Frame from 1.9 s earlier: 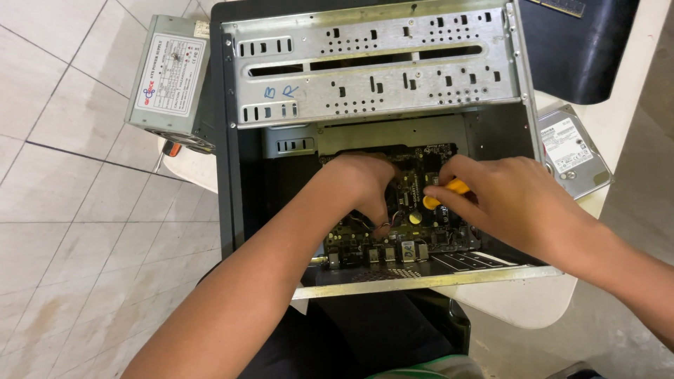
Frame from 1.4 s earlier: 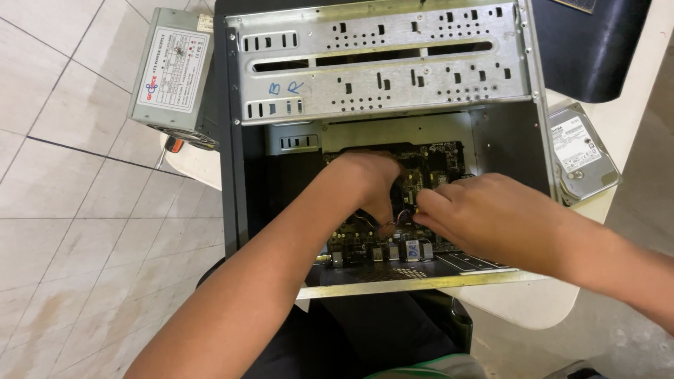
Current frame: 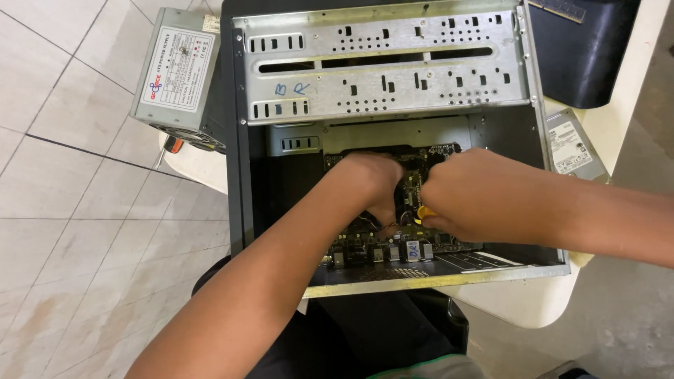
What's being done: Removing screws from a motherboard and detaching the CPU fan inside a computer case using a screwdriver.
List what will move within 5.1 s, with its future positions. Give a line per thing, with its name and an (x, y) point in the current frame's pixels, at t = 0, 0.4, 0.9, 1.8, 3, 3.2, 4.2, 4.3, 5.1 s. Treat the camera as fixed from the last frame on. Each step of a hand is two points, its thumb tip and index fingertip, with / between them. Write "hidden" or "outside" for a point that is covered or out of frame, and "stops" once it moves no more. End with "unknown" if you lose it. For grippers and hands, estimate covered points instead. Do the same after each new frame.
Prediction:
yellow-handled screwdriver: (427, 212) (447, 196) (427, 212) hidden hidden hidden hidden hidden (429, 211)
left hand: (389, 236)/(380, 199) (389, 239)/(384, 195) (387, 240)/(385, 195) (387, 241)/(379, 200) (384, 240)/(384, 195) (384, 242)/(385, 191) (384, 240)/(382, 196) (384, 240)/(384, 194) (385, 241)/(389, 187)
right hand: (431, 223)/(456, 212) (438, 201)/(461, 200) (431, 221)/(470, 220) (458, 205)/(451, 220) (434, 221)/(445, 218) (420, 232)/(441, 215) (475, 205)/(439, 206) (466, 211)/(430, 211) (431, 211)/(438, 187)

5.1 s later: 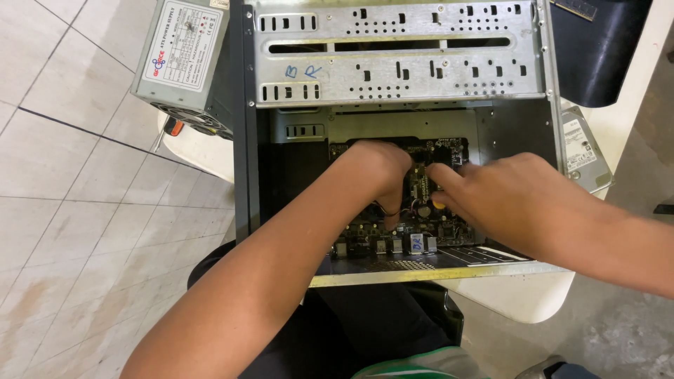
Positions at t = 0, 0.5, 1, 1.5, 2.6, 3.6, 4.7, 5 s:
yellow-handled screwdriver: (439, 203) (445, 202) (470, 215) (373, 203) (367, 205) hidden (351, 200) (362, 200)
left hand: (392, 232)/(396, 179) (395, 229)/(396, 177) (418, 143)/(379, 153) (387, 142)/(370, 154) (383, 149)/(374, 159) (363, 148)/(353, 144) (355, 144)/(348, 158) (352, 145)/(347, 156)
right hand: (442, 204)/(450, 179) (451, 207)/(452, 192) (482, 233)/(462, 196) (375, 210)/(397, 212) (371, 212)/(404, 213) (365, 208)/(405, 199) (369, 207)/(336, 186) (358, 201)/(361, 169)

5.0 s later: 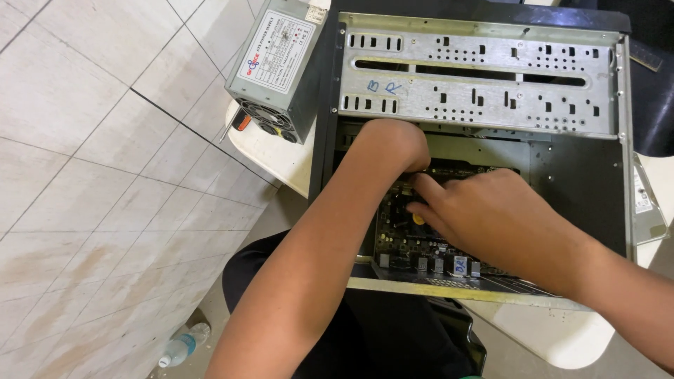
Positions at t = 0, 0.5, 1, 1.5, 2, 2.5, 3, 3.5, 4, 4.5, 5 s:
yellow-handled screwdriver: (419, 218) (416, 215) (426, 264) (442, 192) (429, 181) (430, 177) (424, 182) (426, 181) (430, 181) (427, 181) (433, 180)
left hand: (410, 164)/(403, 174) (412, 162)/(404, 175) (413, 162)/(406, 174) (415, 162)/(406, 173) (414, 166)/(409, 172) (460, 144)/(441, 161) (448, 146)/(433, 162) (443, 149)/(436, 163) (451, 145)/(439, 159) stops
right hand: (416, 218)/(421, 189) (418, 222)/(403, 198) (426, 267)/(404, 267) (422, 215)/(420, 206) (421, 197)/(416, 179) (423, 196)/(431, 188) (415, 195)/(445, 202) (420, 197)/(433, 189) (423, 197)/(430, 177) (419, 197)/(427, 179) (423, 197)/(437, 171)

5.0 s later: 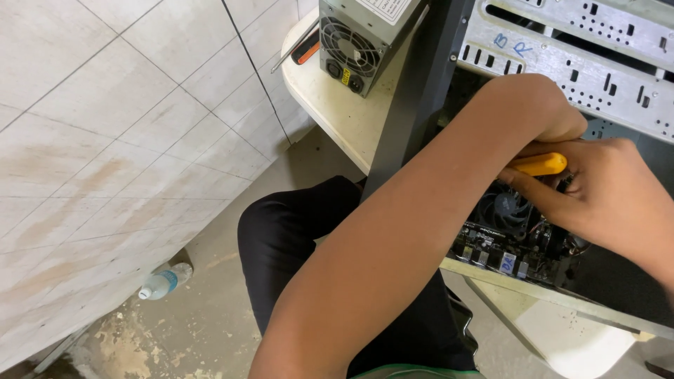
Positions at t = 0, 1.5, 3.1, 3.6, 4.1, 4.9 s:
left hand: (562, 133)/(544, 147) (516, 136)/(516, 137) (507, 138)/(507, 139) (503, 141)/(499, 134) (581, 213)/(532, 176) (486, 197)/(508, 219)
right hand: (511, 183)/(530, 158) (531, 176)/(535, 156) (518, 199)/(514, 153) (551, 180)/(529, 151) outside (603, 326)/(596, 324)

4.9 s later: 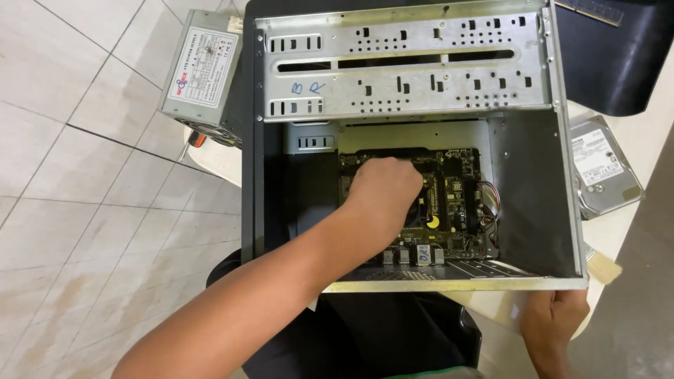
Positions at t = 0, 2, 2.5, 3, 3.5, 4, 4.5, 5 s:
yellow-handled screwdriver: hidden (513, 209) (382, 218) (371, 222) (362, 221) (356, 223) (367, 220) (373, 193)
left hand: (366, 202)/(388, 215) (356, 182)/(361, 193) (354, 183)/(357, 191) (359, 177)/(361, 187) (366, 174)/(367, 182) (371, 179)/(366, 184) (378, 187)/(369, 197) (370, 153)/(370, 170)
right hand: (551, 278)/(549, 278) (537, 232)/(522, 190) (388, 228)/(398, 230) (375, 235)/(407, 234) (418, 223)/(375, 217) (420, 219)/(351, 215) (423, 216)/(367, 218) (382, 205)/(386, 189)

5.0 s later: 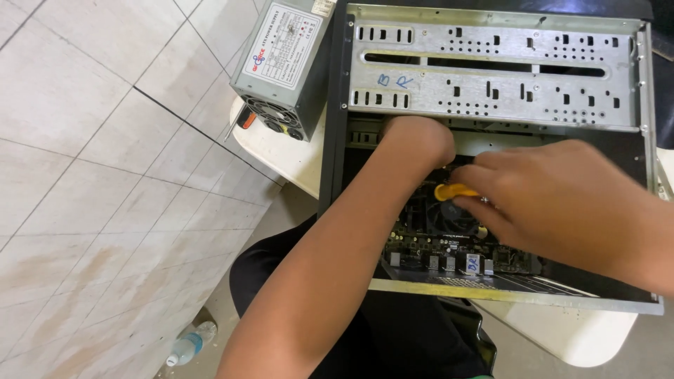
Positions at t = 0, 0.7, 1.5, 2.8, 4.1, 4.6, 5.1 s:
yellow-handled screwdriver: (451, 192) (438, 185) (439, 184) (439, 183) (431, 188) hidden hidden
right hand: (462, 205)/(461, 189) (446, 193)/(461, 189) (452, 193)/(466, 191) (454, 190)/(484, 200) (470, 186)/(483, 210) (492, 196)/(432, 200) (458, 213)/(430, 187)

